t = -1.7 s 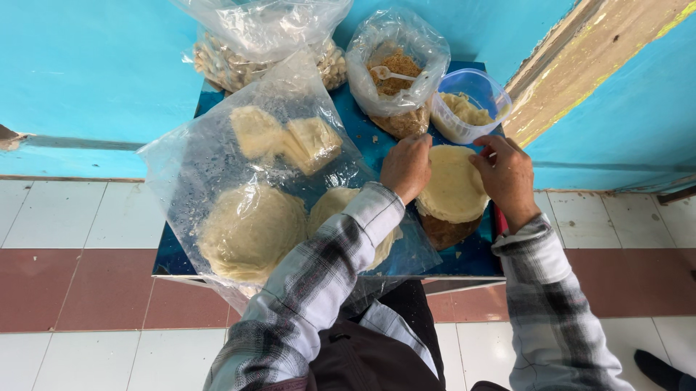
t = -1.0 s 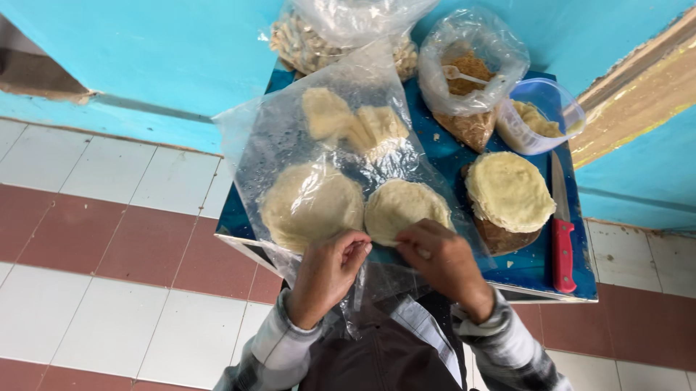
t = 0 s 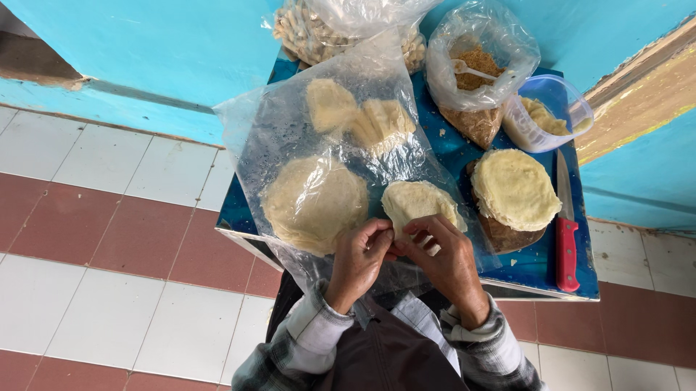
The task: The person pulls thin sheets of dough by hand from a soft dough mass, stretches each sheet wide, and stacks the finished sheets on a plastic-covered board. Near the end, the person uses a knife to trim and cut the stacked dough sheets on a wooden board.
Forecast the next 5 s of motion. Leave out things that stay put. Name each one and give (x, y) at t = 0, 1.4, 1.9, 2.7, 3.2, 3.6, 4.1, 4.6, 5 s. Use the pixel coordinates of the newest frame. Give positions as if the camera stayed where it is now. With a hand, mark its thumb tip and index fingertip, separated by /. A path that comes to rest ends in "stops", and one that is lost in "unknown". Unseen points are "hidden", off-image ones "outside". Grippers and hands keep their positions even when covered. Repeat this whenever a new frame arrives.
small stack of round dough sheets: (421, 211) (420, 211) (419, 211) (426, 211) (425, 214) (431, 215) (429, 228) (422, 235) (424, 237)
left hand: (391, 231)/(399, 230) (397, 237)/(395, 235) (400, 241)/(402, 237) (404, 240)/(403, 223) (408, 239)/(403, 219) (410, 239)/(409, 212) (409, 242)/(410, 216) (411, 222)/(411, 214) (416, 226)/(416, 218)
right hand: (403, 243)/(409, 229) (414, 232)/(414, 230) (406, 236)/(416, 229) (404, 240)/(419, 223) (417, 231)/(424, 215) (427, 230)/(429, 218) (426, 229)/(431, 217) (447, 221)/(445, 218) (442, 213)/(449, 211)

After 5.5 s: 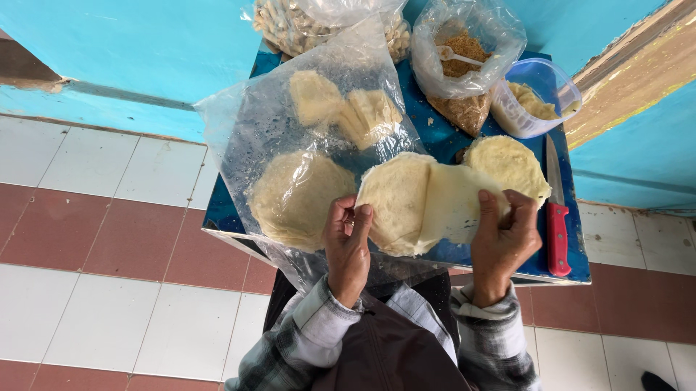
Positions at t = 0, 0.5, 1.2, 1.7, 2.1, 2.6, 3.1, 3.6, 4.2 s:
small stack of round dough sheets: (397, 204) (416, 209) (432, 231) (464, 232) (406, 226) (384, 189) stops
thin round dough sheet: (459, 203) (458, 203) (474, 213) (485, 232) (460, 218) (503, 214) (525, 191) (500, 175) (501, 175)
left hand: (367, 208)/(367, 202) (398, 206)/(400, 177) (445, 200)/(444, 197) (460, 228)/(460, 212) (405, 185)/(410, 178) (484, 220)/(490, 164) (514, 159)/(506, 154) (486, 145)/(481, 141) (475, 158)/(479, 137)
right hand: (486, 193)/(504, 198) (470, 209)/(485, 211) (469, 233)/(503, 203) (474, 229)/(487, 227) (467, 202)/(474, 189) (509, 194)/(506, 188) (554, 171)/(551, 165) (518, 158)/(523, 143) (522, 165)/(528, 145)

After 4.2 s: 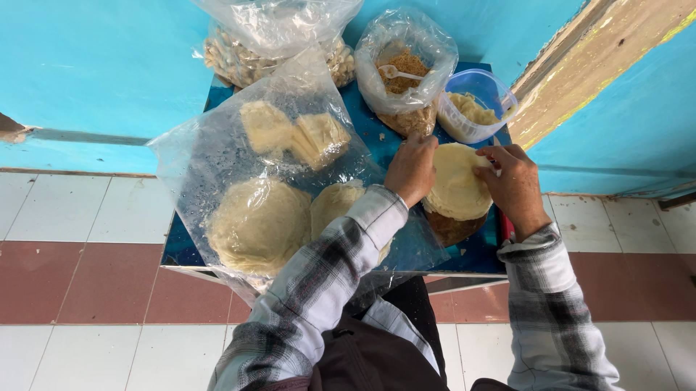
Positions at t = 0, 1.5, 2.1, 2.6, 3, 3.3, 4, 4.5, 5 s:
small stack of round dough sheets: (337, 207) (355, 219) (355, 220) (363, 223) (367, 223) (365, 226) (360, 203) (342, 216) (348, 228)
left hand: (433, 167)/(434, 147) (340, 262)/(337, 256) (336, 259)/(337, 254) (339, 208)/(327, 200) (338, 194)/(332, 184) (357, 190)/(346, 182) (341, 185)/(345, 184) (333, 235)/(333, 227) (337, 247)/(335, 238)
right hand: (476, 170)/(479, 150) (355, 255)/(355, 242) (352, 237)/(351, 228) (360, 182)/(360, 176) (364, 179)/(362, 165) (358, 172)/(351, 161) (369, 216)/(374, 208) (345, 240)/(355, 230) (364, 239)/(363, 234)

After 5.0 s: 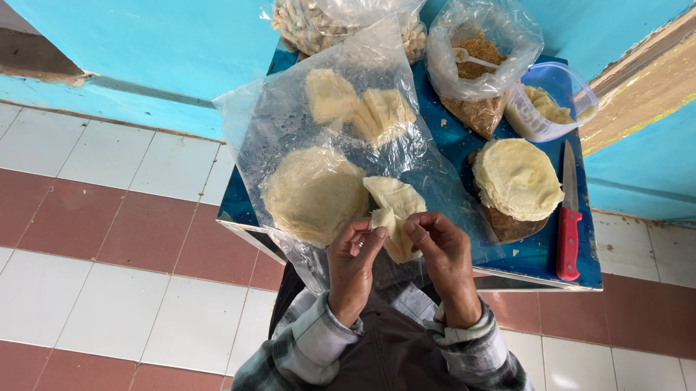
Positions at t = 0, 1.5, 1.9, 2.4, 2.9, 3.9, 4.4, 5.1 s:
small stack of round dough sheets: (395, 213) (422, 184) (412, 184) (430, 177) (430, 177) (430, 177) (430, 177) (403, 175)
thin round dough sheet: (405, 217) (478, 183) (531, 172) (539, 168) (520, 171) stops
left hand: (382, 230)/(380, 221) (378, 182)/(382, 168) (384, 186)/(377, 175) (521, 159)/(513, 144) (496, 146)/(497, 137) (486, 155)/(491, 137) (406, 165)/(402, 163) (369, 199)/(368, 186)
right hand: (408, 226)/(408, 222) (492, 157)/(492, 157) (560, 139)/(567, 140) (561, 130)/(553, 137) (544, 148)/(550, 149) (530, 182)/(538, 168) (491, 210)/(492, 195) (380, 190)/(387, 178)

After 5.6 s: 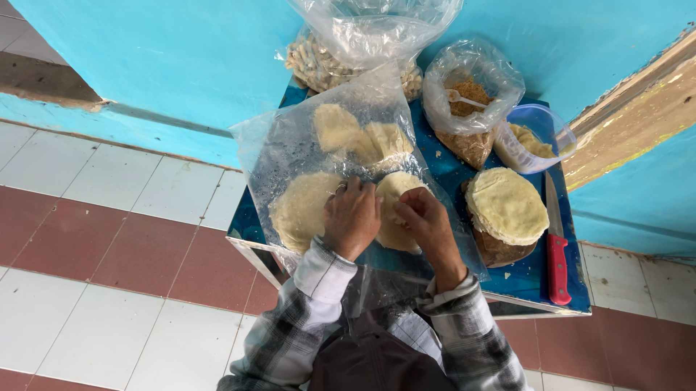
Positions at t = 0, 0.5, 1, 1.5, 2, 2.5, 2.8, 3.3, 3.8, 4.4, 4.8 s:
small stack of round dough sheets: (399, 209) (409, 223) (414, 227) (417, 228) (416, 241) (415, 238) (409, 241) (404, 222) (390, 220) (411, 227) (414, 222)
torn dough scrap: hidden hidden hidden hidden hidden hidden hidden (463, 237) (423, 175) stops
left hand: (380, 199)/(369, 197) (393, 204)/(388, 191) (403, 209)/(400, 195) (403, 213)/(403, 201) (402, 211)/(403, 205) (403, 210)/(406, 208) (410, 211)/(412, 212) (393, 199)/(397, 198) (375, 195)/(381, 189) (386, 236)/(382, 205) (386, 239)/(377, 206)
right hand: (396, 206)/(397, 204) (416, 212)/(412, 201) (412, 218)/(420, 209) (427, 215)/(434, 217) (418, 219)/(423, 213) (415, 220)/(429, 211) (422, 224)/(425, 220) (474, 206)/(468, 206) (425, 139)/(430, 125) (422, 200)/(433, 184) (399, 255)/(404, 241)

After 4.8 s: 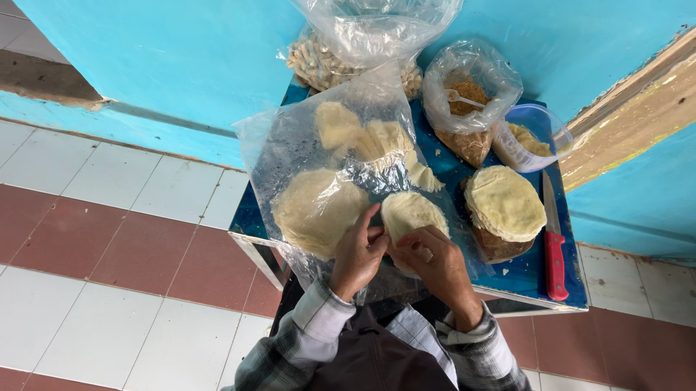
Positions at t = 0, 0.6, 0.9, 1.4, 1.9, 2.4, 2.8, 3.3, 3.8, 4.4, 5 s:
small stack of round dough sheets: (413, 220) (409, 226) (410, 224) (405, 235) (407, 229) (407, 222) (395, 213) stops
thin round dough sheet: hidden (413, 218) (413, 216) (415, 230) (436, 214) (467, 187) (514, 194) (514, 207) (500, 206) stops
left hand: (385, 237)/(377, 205) (388, 240)/(378, 205) (393, 246)/(379, 202) (391, 243)/(376, 199) (382, 233)/(371, 190) (372, 232)/(371, 194) (421, 226)/(417, 186) (486, 198)/(479, 187) (472, 190)/(475, 175) (487, 218)/(479, 208) (488, 221)/(486, 190)
right hand: (399, 253)/(404, 240) (412, 239)/(410, 237) (408, 238)/(404, 232) (426, 214)/(426, 214) (441, 186)/(446, 186) (490, 158)/(499, 156) (535, 157)/(538, 153) (547, 190)/(543, 195) (523, 193)/(532, 189) (505, 172)/(508, 165) (496, 184)/(497, 174)

